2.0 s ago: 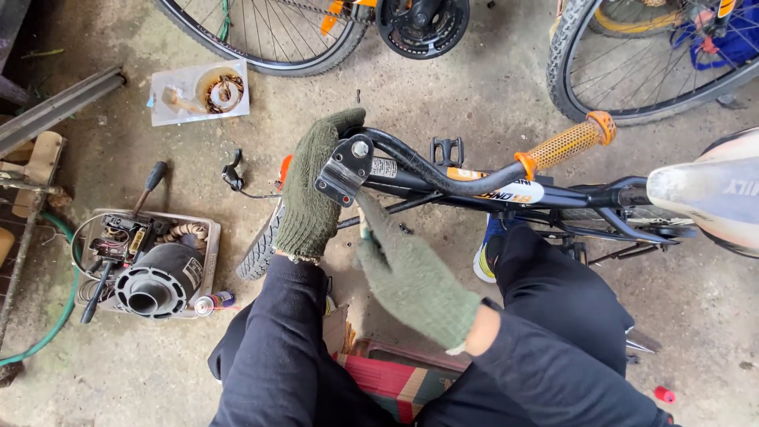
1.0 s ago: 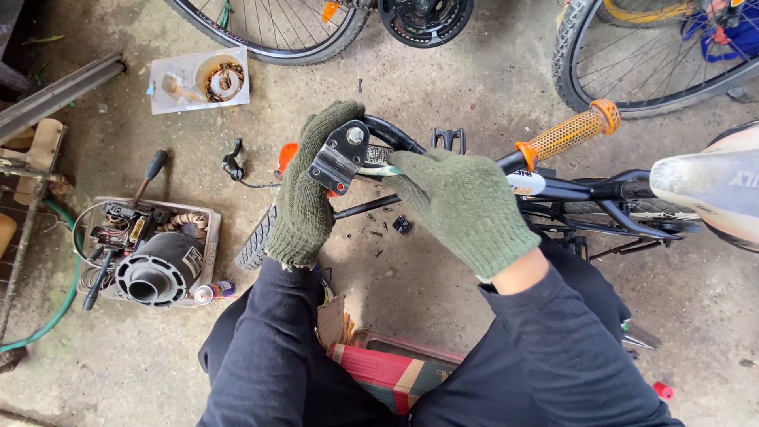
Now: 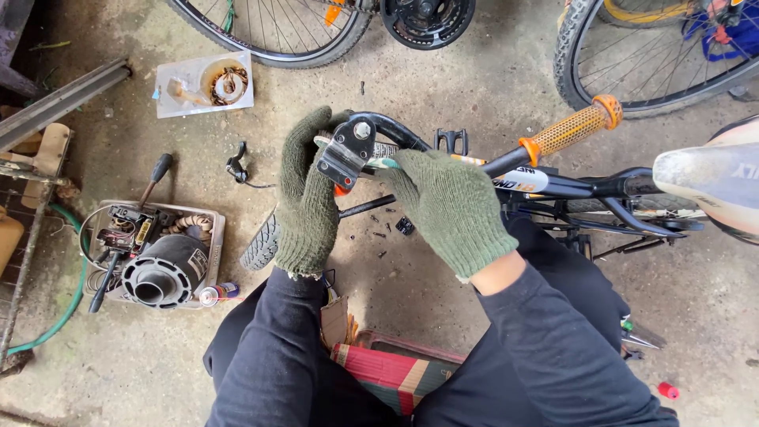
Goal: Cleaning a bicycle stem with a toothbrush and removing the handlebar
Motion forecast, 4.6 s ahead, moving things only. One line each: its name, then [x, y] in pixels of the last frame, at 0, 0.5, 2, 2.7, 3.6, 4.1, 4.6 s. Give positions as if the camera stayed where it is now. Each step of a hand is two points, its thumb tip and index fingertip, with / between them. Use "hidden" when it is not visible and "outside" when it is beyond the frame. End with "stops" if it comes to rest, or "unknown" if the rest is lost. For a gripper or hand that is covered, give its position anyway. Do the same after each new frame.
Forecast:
white and teal toothbrush: [391, 164] [396, 174] [415, 177] [401, 180] [424, 173] [371, 202] [373, 179]
left hand: [334, 156]/[319, 115] [332, 156]/[329, 115] [355, 176]/[326, 112] [307, 151]/[329, 108] [341, 153]/[339, 119] [347, 154]/[343, 115] [350, 155]/[348, 116]
right hand: [399, 165]/[400, 161] [394, 184]/[404, 178] [417, 185]/[412, 164] [397, 186]/[400, 170] [422, 194]/[423, 165] [361, 232]/[361, 209] [362, 199]/[359, 195]

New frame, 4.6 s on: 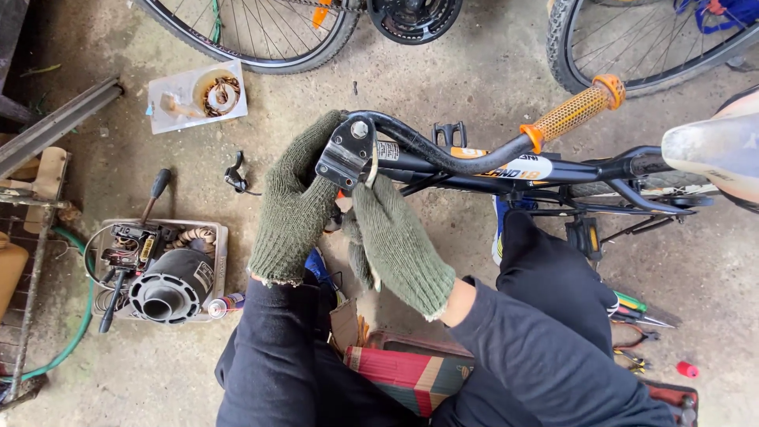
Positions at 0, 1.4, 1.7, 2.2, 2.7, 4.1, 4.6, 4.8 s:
white and teal toothbrush: [370, 180] [390, 186] [379, 162] [377, 174] [383, 191] [379, 200] [381, 177] [380, 188]
black bicycle stem: [346, 152] [343, 162] [343, 160] [337, 165] [340, 166] stops
left hand: [345, 158]/[340, 118] [330, 155]/[337, 120] [346, 161]/[338, 116] [348, 153]/[338, 109] [350, 147]/[335, 102] [355, 143]/[344, 96] stops
right hand: [360, 201]/[357, 197] [377, 231]/[374, 202] [380, 208]/[377, 178] [385, 214]/[373, 186] [386, 229]/[370, 206] [386, 245]/[370, 219] [385, 221]/[371, 197] [388, 219]/[367, 192]

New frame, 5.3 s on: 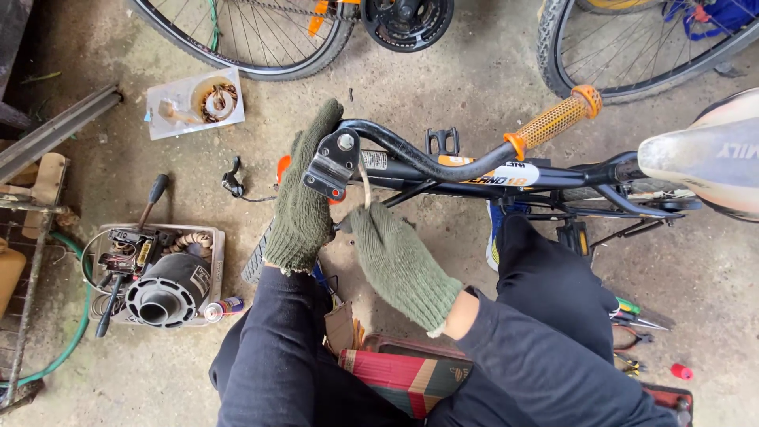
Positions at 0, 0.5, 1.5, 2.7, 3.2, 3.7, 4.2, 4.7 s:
white and teal toothbrush: [368, 202] [351, 219] [365, 153] [366, 155] [369, 159] [365, 154] [369, 160] [373, 174]
left hand: [347, 139]/[329, 91] [348, 144]/[326, 94] [354, 161]/[333, 106] [347, 143]/[320, 91] [343, 143]/[318, 91] [348, 142]/[317, 92] [350, 143]/[324, 94] [336, 153]/[322, 96]
right hand: [370, 242]/[357, 211] [357, 256]/[346, 228] [386, 190]/[359, 158] [370, 180]/[356, 147] [374, 180]/[356, 153] [359, 173]/[354, 128] [370, 179]/[352, 155] [371, 186]/[359, 163]

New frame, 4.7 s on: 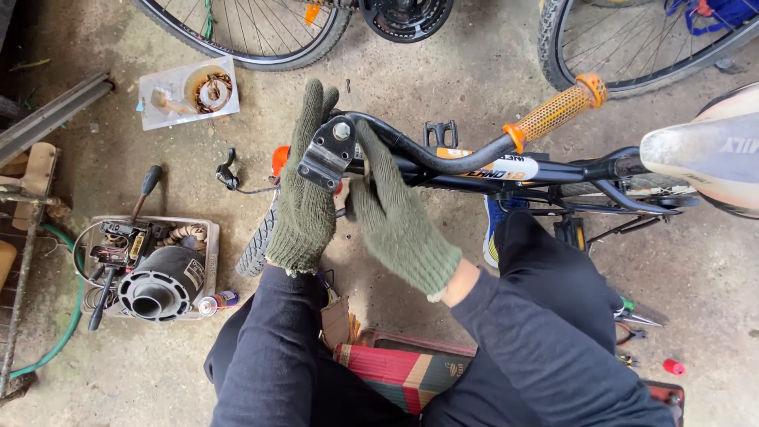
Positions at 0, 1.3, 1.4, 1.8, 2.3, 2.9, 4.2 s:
white and teal toothbrush: [366, 172] [358, 156] [360, 170] [361, 160] [366, 173] [375, 185] [379, 176]
left hand: [327, 151]/[313, 89] [335, 136]/[310, 84] [330, 142]/[309, 86] [340, 138]/[312, 85] [341, 135]/[314, 83] [345, 132]/[319, 80] [326, 145]/[303, 80]
right hand: [364, 184]/[352, 160] [349, 168]/[344, 121] [351, 185]/[347, 158] [353, 179]/[340, 140] [356, 185]/[355, 158] [371, 201]/[361, 179] [349, 162]/[334, 114]

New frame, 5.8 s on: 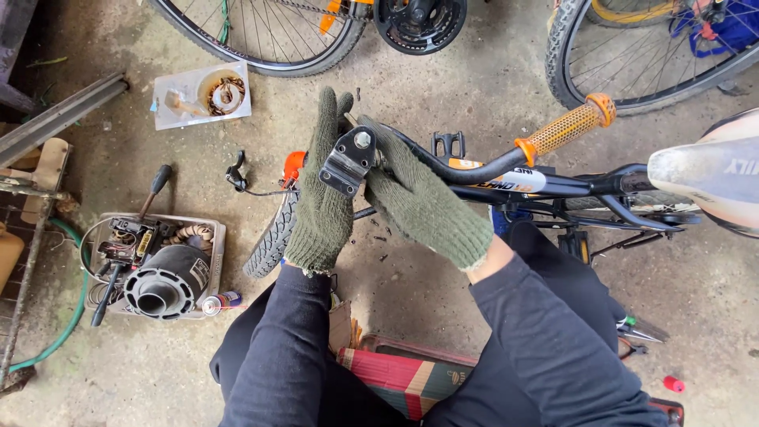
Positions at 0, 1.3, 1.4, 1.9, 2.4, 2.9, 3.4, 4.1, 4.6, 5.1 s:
white and teal toothbrush: [382, 164] [397, 194] [394, 178] [398, 173] [407, 175] [398, 165] [415, 139] [407, 111] [386, 79] [386, 77]
black bicycle stem: [349, 161] [355, 166] [356, 160] [359, 164] [357, 160] [351, 160] [356, 164] [360, 167] [368, 162] [368, 161]
left hand: [360, 148]/[325, 93] [347, 157]/[331, 96] [347, 157]/[332, 95] [348, 162]/[335, 96] [357, 160]/[336, 96] [343, 127]/[361, 105] [343, 125]/[345, 117] [339, 134]/[339, 128] [345, 156]/[344, 144] [336, 144]/[335, 133]
right hand: [383, 184]/[351, 155] [393, 203]/[380, 157] [381, 189]/[378, 132] [378, 184]/[368, 135] [389, 183]/[371, 127] [378, 175]/[365, 125] [416, 147]/[429, 120] [391, 165]/[407, 123] [376, 169]/[384, 129] [372, 164]/[394, 131]

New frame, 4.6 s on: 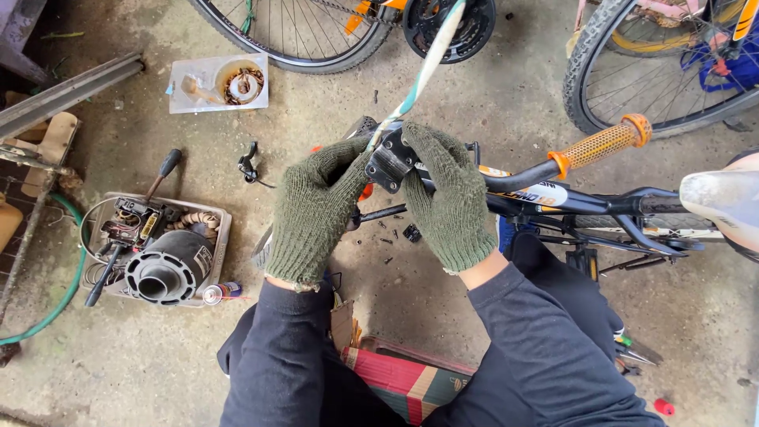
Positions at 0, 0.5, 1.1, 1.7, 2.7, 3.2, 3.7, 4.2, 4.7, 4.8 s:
white and teal toothbrush: [421, 81] [422, 78] [434, 80] [439, 89] [432, 83] [427, 82] [418, 78] [423, 82] [439, 94] [440, 95]
left hand: [373, 152]/[371, 140] [366, 139]/[364, 129] [363, 134]/[372, 122] [372, 126]/[368, 112] [365, 140]/[370, 121] [367, 139]/[369, 120] [369, 135]/[369, 126] [374, 125]/[373, 115] stops
right hand: [400, 167]/[412, 129] [395, 163]/[419, 132] [406, 167]/[406, 127] [379, 167]/[410, 122] [395, 167]/[404, 131] [395, 165]/[406, 132] [392, 164]/[406, 130] [372, 170]/[413, 126] [400, 167]/[403, 131] [405, 161]/[401, 132]

